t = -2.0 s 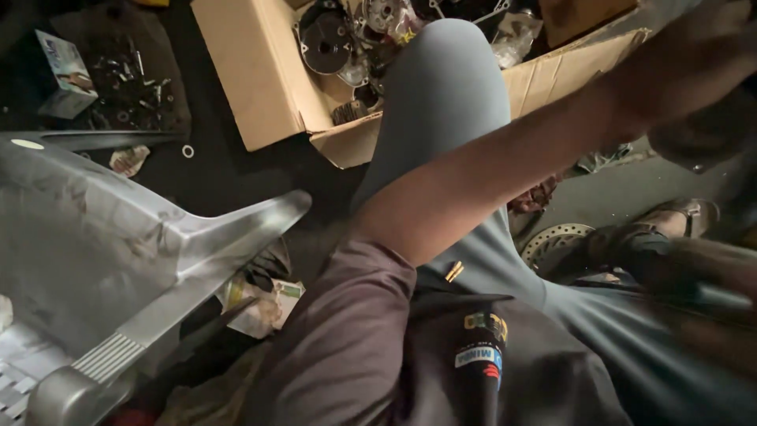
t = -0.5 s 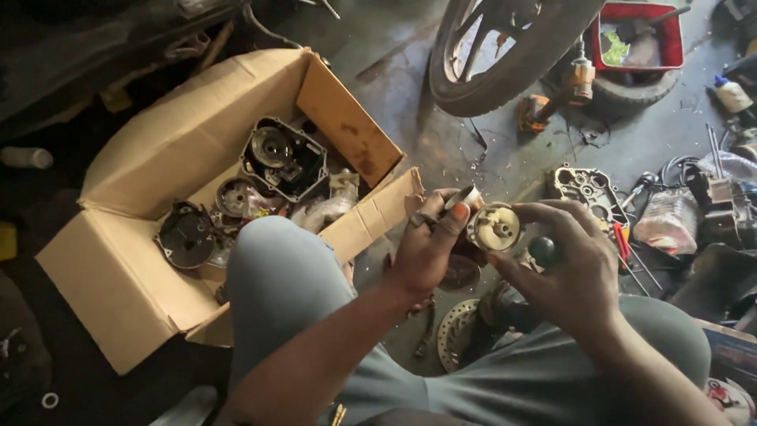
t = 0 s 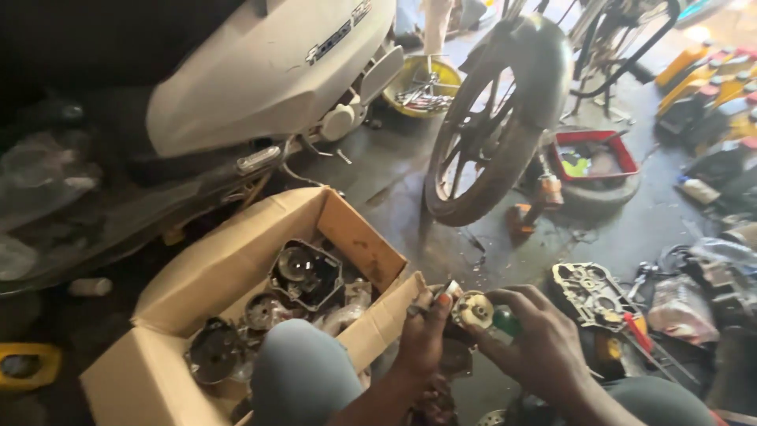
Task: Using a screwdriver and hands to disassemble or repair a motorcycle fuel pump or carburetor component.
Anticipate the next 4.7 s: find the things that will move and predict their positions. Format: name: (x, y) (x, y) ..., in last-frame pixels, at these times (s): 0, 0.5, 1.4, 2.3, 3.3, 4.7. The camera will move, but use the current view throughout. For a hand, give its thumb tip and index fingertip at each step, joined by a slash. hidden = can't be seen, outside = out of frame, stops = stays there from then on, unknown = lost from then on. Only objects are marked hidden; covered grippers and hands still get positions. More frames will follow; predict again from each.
metal carburetor body: (465, 308) (470, 315) (472, 319) (468, 311) (437, 284) (439, 296)
green-handled screwdriver: (504, 323) (509, 328) (515, 329) (525, 349) outside (544, 340)
cream plastic float: (475, 311) (484, 320) (487, 325) (487, 349) outside outside
left hand: (444, 296)/(457, 297) (451, 302)/(465, 304) (452, 305)/(466, 306) (450, 297)/(462, 303) (409, 243)/(419, 229) (410, 285)/(427, 269)
right hand: (474, 332)/(490, 296) (477, 337)/(496, 298) (484, 341)/(501, 298) (496, 364)/(508, 323) outside (546, 377)/(525, 350)

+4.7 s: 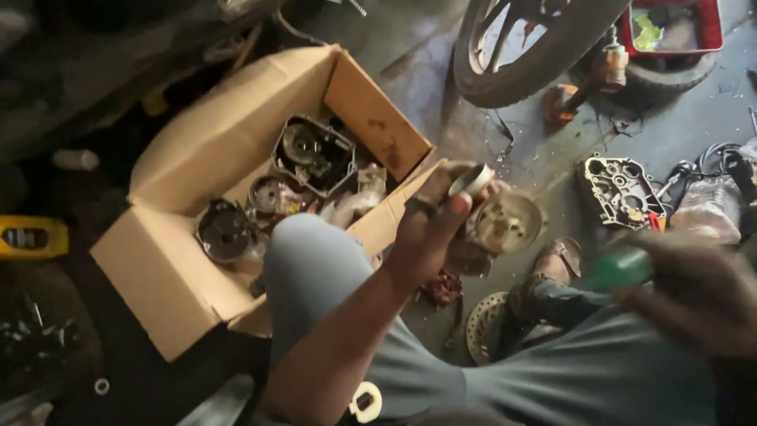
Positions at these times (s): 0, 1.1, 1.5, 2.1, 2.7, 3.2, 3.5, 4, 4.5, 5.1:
metal carburetor body: (494, 213) (507, 248) (505, 234) (510, 244) (497, 230) (492, 219) (476, 207) (472, 202) (456, 169) (465, 191)
green-handled screwdriver: (609, 275) (610, 209) (601, 234) (573, 227) (582, 217) (575, 219) (531, 222) (498, 228) (474, 301) (432, 350)
left hand: (461, 197)/(480, 175) (475, 238)/(495, 208) (486, 226)/(491, 205) (491, 229)/(497, 210) (477, 213)/(487, 204) (464, 198)/(477, 196) (446, 189)/(464, 183) (436, 185)/(468, 180) (413, 176)/(424, 159) (406, 156)/(403, 131)
right hand: (601, 315)/(580, 282) (595, 214)/(576, 208) (554, 246)/(551, 233) (543, 237)/(539, 242) (550, 211)/(547, 213) (542, 223)/(529, 219) (511, 229)/(505, 222) (474, 236)/(470, 233) (451, 317)/(455, 314) (426, 368)/(397, 345)

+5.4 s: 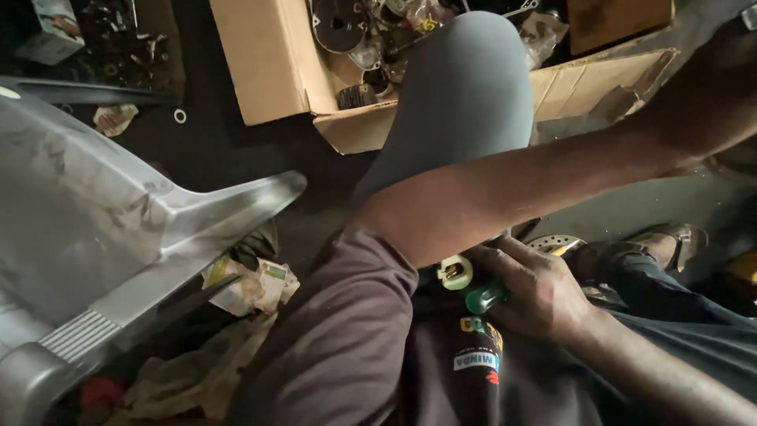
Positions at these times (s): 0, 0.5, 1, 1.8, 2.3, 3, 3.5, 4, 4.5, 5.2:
metal carburetor body: (736, 154) hidden hidden hidden outside outside outside outside outside outside
green-handled screwdriver: (503, 288) (501, 278) (515, 253) (511, 251) (575, 284) outside outside outside outside outside
brass jet tube: (454, 272) hidden hidden hidden (531, 252) outside outside outside outside outside
left hand: (548, 95)/(564, 71) (522, 121)/(539, 101) (512, 127)/(534, 113) outside outside outside outside outside outside outside
right hand: (481, 301)/(466, 244) (485, 298)/(449, 253) (495, 285)/(468, 238) (495, 263)/(475, 235) (518, 274)/(518, 256) outside outside outside outside outside

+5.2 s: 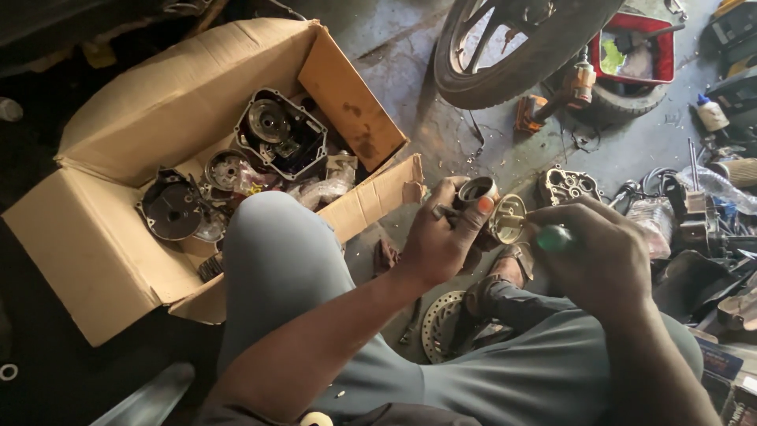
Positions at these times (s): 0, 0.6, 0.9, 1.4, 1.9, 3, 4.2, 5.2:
metal carburetor body: (496, 212) (487, 208) (490, 209) (479, 193) (475, 187) (492, 239) (499, 253) (485, 259)
green-handled screwdriver: (552, 241) (623, 237) (586, 237) (583, 244) (548, 260) outside (717, 276) (641, 289)
left hand: (487, 205)/(484, 192) (475, 191)/(476, 191) (478, 191)/(474, 198) (455, 169)/(475, 181) (449, 165)/(466, 175) (472, 217)/(481, 217) (478, 234)/(485, 235) (465, 235)/(476, 233)
right hand: (529, 233)/(536, 217) (738, 226)/(665, 222) (685, 213)/(646, 212) (625, 250)/(638, 236) (571, 292)/(589, 293) outside (750, 293)/outside (602, 290)/(610, 277)

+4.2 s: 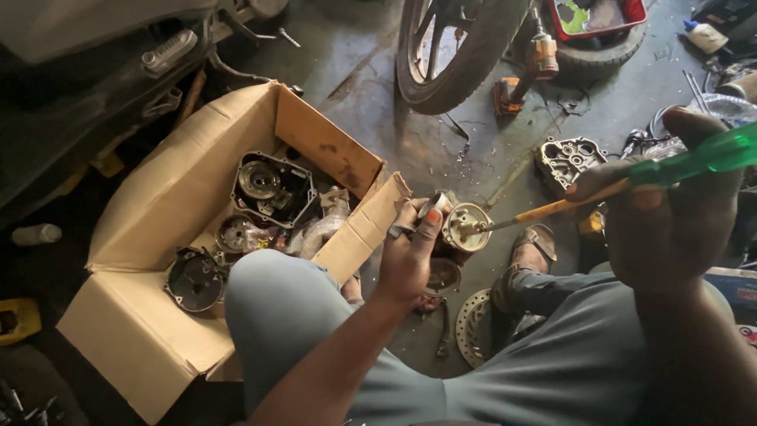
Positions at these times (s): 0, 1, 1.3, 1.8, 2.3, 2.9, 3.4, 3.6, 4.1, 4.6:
green-handled screwdriver: (627, 183) (587, 216) (598, 214) (594, 212) (622, 192) (639, 190) (615, 209) (624, 214) (615, 218) (609, 200)
right hand: (654, 190)/(671, 131) (549, 229)/(558, 215) (570, 238)/(548, 220) (561, 232)/(537, 220) (591, 220)/(592, 180) (599, 198)/(625, 156) (587, 213)/(600, 170) (594, 217)/(608, 177) (584, 219)/(589, 185) (564, 221)/(549, 198)

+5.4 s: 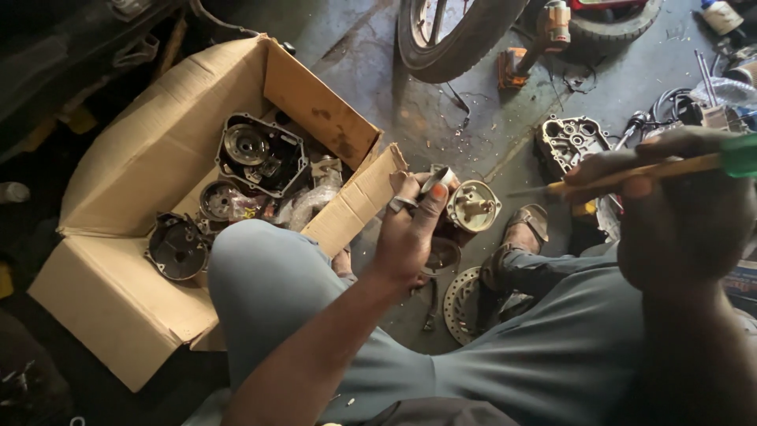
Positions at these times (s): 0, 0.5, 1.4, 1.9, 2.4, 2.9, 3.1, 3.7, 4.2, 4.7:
metal carburetor body: (464, 204) (465, 205) (470, 210) (469, 208) (472, 216) (473, 216) (473, 209) (474, 220) stops
green-handled screwdriver: (686, 167) (660, 171) (649, 182) (639, 183) (656, 190) (644, 187) (623, 192) (609, 184) (603, 193) (675, 191)
left hand: (437, 187)/(453, 186) (439, 192)/(453, 188) (447, 195)/(459, 191) (443, 192)/(456, 189) (448, 199)/(460, 196) (446, 200)/(461, 194) (447, 196)/(460, 190) (450, 203)/(461, 198) stops
right hand: (635, 174)/(650, 148) (600, 191)/(613, 154) (594, 204)/(593, 176) (583, 202)/(585, 181) (584, 211)/(585, 178) (569, 211)/(568, 184) (551, 209)/(575, 188) (540, 216)/(558, 196) (536, 220)/(549, 204) (579, 222)/(580, 193)

